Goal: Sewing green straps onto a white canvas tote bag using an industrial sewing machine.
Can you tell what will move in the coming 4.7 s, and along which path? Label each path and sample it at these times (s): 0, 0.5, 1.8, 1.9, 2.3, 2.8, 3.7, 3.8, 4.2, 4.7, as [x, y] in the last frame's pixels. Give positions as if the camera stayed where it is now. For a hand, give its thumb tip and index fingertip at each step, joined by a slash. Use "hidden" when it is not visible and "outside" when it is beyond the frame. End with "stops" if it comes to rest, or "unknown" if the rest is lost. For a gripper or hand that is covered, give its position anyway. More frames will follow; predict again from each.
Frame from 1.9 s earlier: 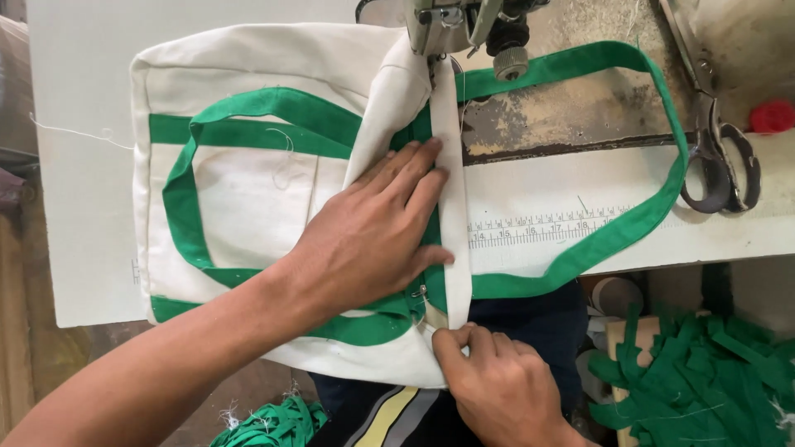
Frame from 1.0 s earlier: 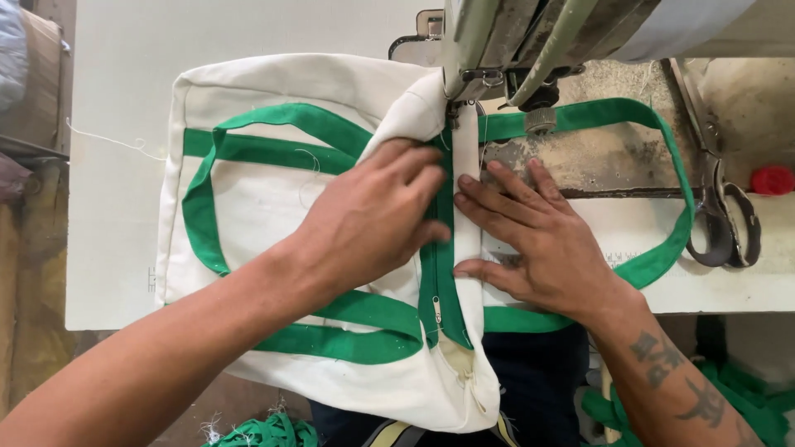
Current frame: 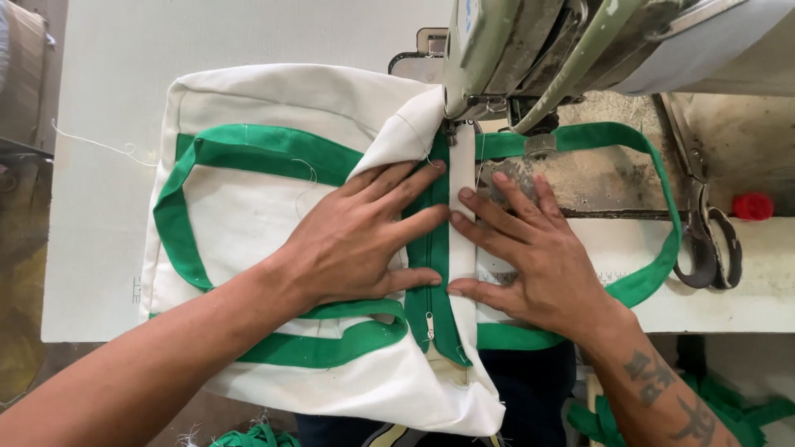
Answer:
white canvas tote bag with green straps: [313, 236] [311, 210] [315, 212] [316, 208] [312, 198] [311, 208] [316, 197] [315, 196] [309, 187] [309, 192]
left hand: [442, 282]/[440, 213] [437, 259]/[438, 199] [453, 434]/[436, 421] [465, 435]/[450, 386] [431, 320]/[451, 278] [422, 323]/[450, 282] [419, 300]/[457, 265] [420, 300]/[457, 264] [426, 244]/[400, 235] [447, 273]/[441, 222]
right hand: [453, 289]/[450, 214] [455, 275]/[447, 206] [468, 315]/[487, 303] [456, 328]/[482, 318] [468, 342]/[493, 343] [472, 338]/[491, 351] [452, 339]/[464, 314] [463, 296]/[473, 250] [454, 304]/[452, 242] [453, 308]/[447, 241]

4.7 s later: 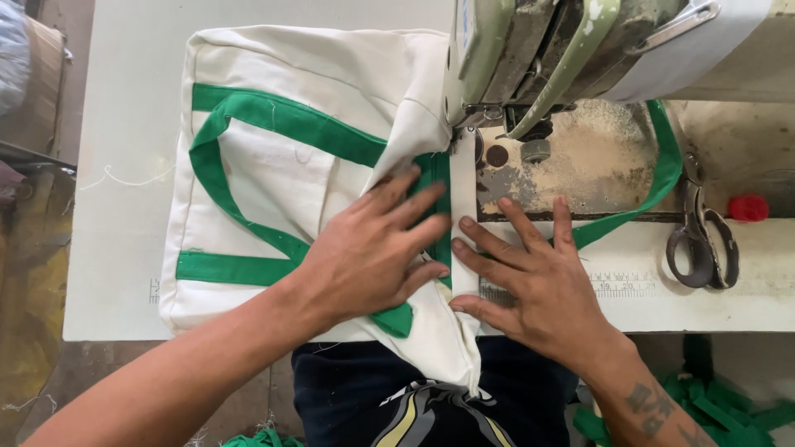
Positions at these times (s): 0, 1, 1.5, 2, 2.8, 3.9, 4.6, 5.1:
white canvas tote bag with green straps: [318, 194] [316, 113] [296, 128] [297, 166] [293, 172] [294, 146] [300, 145] [300, 153]
left hand: [450, 271]/[444, 222] [445, 195]/[444, 151] [404, 329]/[399, 322] [506, 390]/[468, 370] [429, 251]/[438, 225] [398, 201]/[401, 184] [428, 202]/[444, 177] [448, 226]/[454, 186]
right hand: [455, 306]/[450, 241] [459, 226]/[453, 174] [459, 207]/[459, 148] [472, 294]/[484, 260] [459, 311]/[465, 273] [455, 272]/[462, 222] stops

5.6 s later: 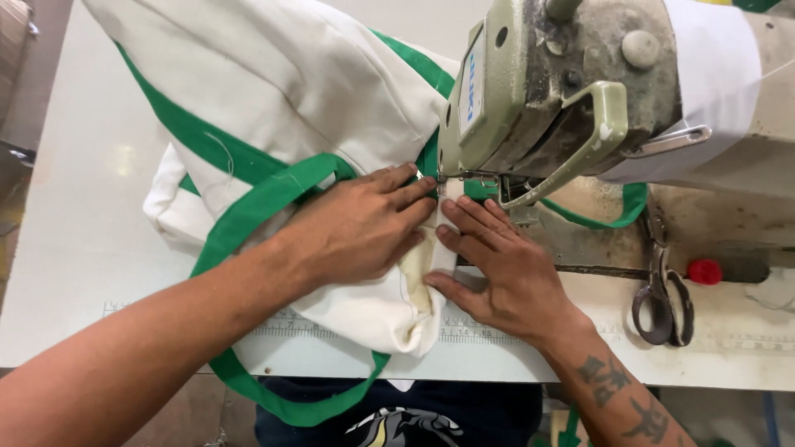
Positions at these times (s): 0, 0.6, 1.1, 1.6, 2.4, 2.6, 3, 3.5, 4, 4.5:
white canvas tote bag with green straps: [286, 155] [254, 214] [253, 234] [247, 244] [249, 246] [250, 244] [246, 239] [250, 209] [261, 188] [262, 336]
left hand: [429, 234]/[431, 201] [415, 414]/[408, 410] [450, 326]/[464, 325] [410, 303]/[426, 292] [398, 325]/[440, 283] [400, 324]/[442, 285] [406, 324]/[436, 290] [409, 284]/[433, 260] [391, 353]/[422, 246] outside
right hand: [430, 281]/[435, 231] [452, 256]/[460, 212] [456, 347]/[470, 319] [448, 342]/[442, 323] [434, 332]/[440, 282] [434, 334]/[445, 263] [437, 338]/[438, 244] [441, 304]/[438, 209] [434, 394]/[470, 346] [551, 317]/[570, 293]

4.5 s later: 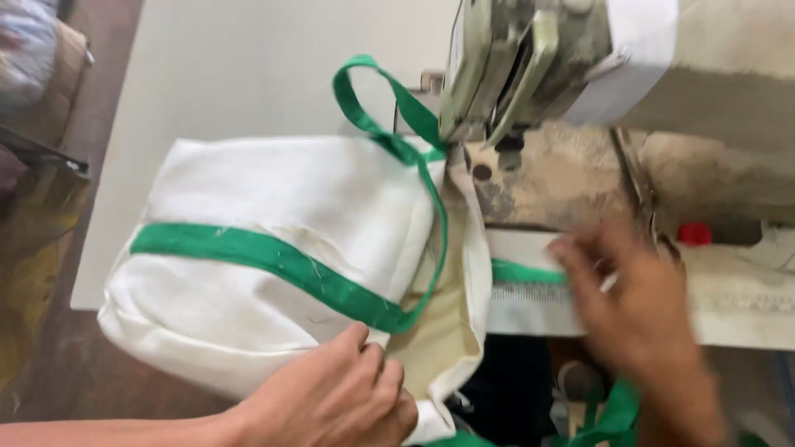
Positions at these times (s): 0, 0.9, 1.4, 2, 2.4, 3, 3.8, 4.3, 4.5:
white canvas tote bag with green straps: [292, 267] [321, 258] [314, 252] [317, 253] [314, 254] [316, 253] [308, 245] [300, 232] [298, 224]
left hand: [395, 404]/[381, 402] [404, 252]/[433, 211] [422, 248]/[461, 209] [414, 236]/[440, 203] [409, 240]/[416, 242] [426, 223]/[440, 209] [418, 240]/[444, 205] [413, 228]/[444, 210] [407, 233]/[449, 192]
right hand: [543, 253]/[562, 236] [457, 310]/[464, 313] [496, 316]/[522, 288] [459, 322]/[472, 298] [451, 333]/[458, 326] [454, 329]/[465, 326] [448, 251]/[453, 194] [445, 250]/[448, 192] [446, 234]/[447, 178]

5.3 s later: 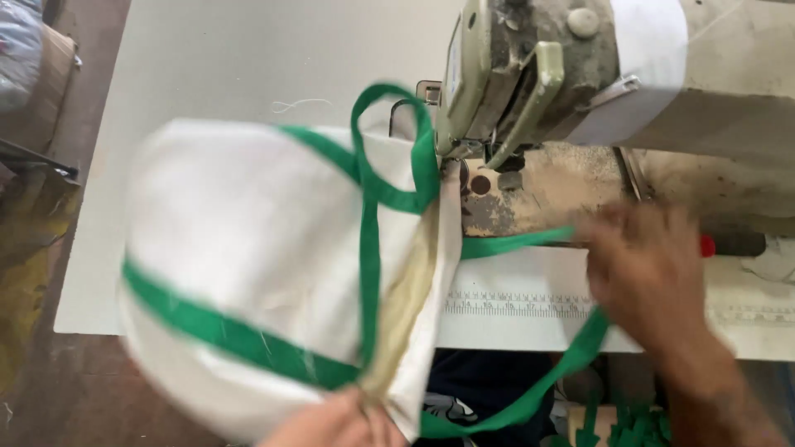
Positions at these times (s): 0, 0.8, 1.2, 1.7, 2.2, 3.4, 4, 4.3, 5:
white canvas tote bag with green straps: [292, 273] [334, 309] [331, 314] [315, 304] [315, 298] [307, 292] [306, 293] [304, 287] [304, 247]
left hand: [372, 403]/[376, 410] [398, 293]/[409, 224] [434, 291]/[434, 255] [397, 291]/[440, 252] [420, 287]/[452, 253] [407, 248]/[412, 201] [402, 281]/[445, 249] [397, 273]/[443, 244] [396, 227]/[441, 198]
right hand: [582, 255]/[569, 259] [480, 355]/[487, 349] [469, 373]/[482, 359] [451, 378]/[456, 382] [439, 379]/[441, 366] [439, 307]/[445, 236] [439, 306]/[444, 234] [440, 306]/[443, 233] [442, 260]/[443, 185]

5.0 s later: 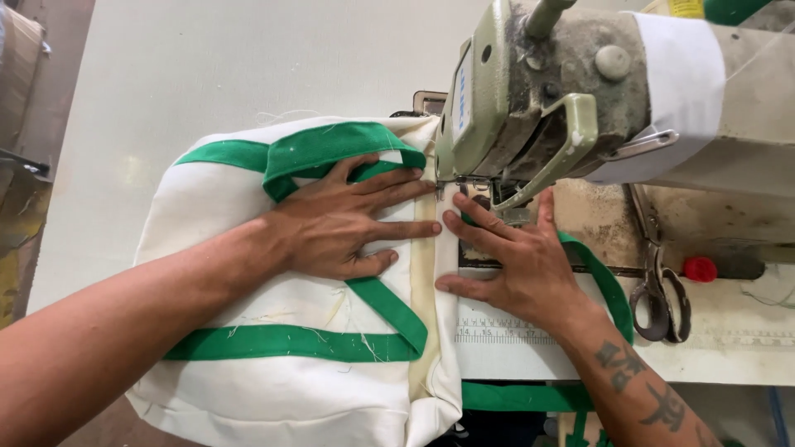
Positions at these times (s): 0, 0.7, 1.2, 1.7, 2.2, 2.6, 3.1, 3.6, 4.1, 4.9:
white canvas tote bag with green straps: [298, 279] [310, 298] [317, 338] [316, 352] [317, 357] [319, 371] [325, 381] [333, 344] [327, 332] [330, 316]
left hand: [396, 258]/[443, 227] [370, 236]/[332, 243] [345, 264]/[381, 234] [355, 294]/[392, 246] [347, 298]/[400, 280] [436, 291]/[391, 200] [409, 249]/[368, 198] [412, 285]/[400, 233] [396, 341]/[395, 301] [441, 357]/[438, 267]
right hand: [443, 289]/[446, 215] [463, 277]/[456, 253] [415, 264]/[413, 241] [403, 276]/[415, 251] [389, 286]/[393, 271] [419, 313]/[416, 313] outside outside [440, 417]/[466, 424] [448, 441]/[440, 411]

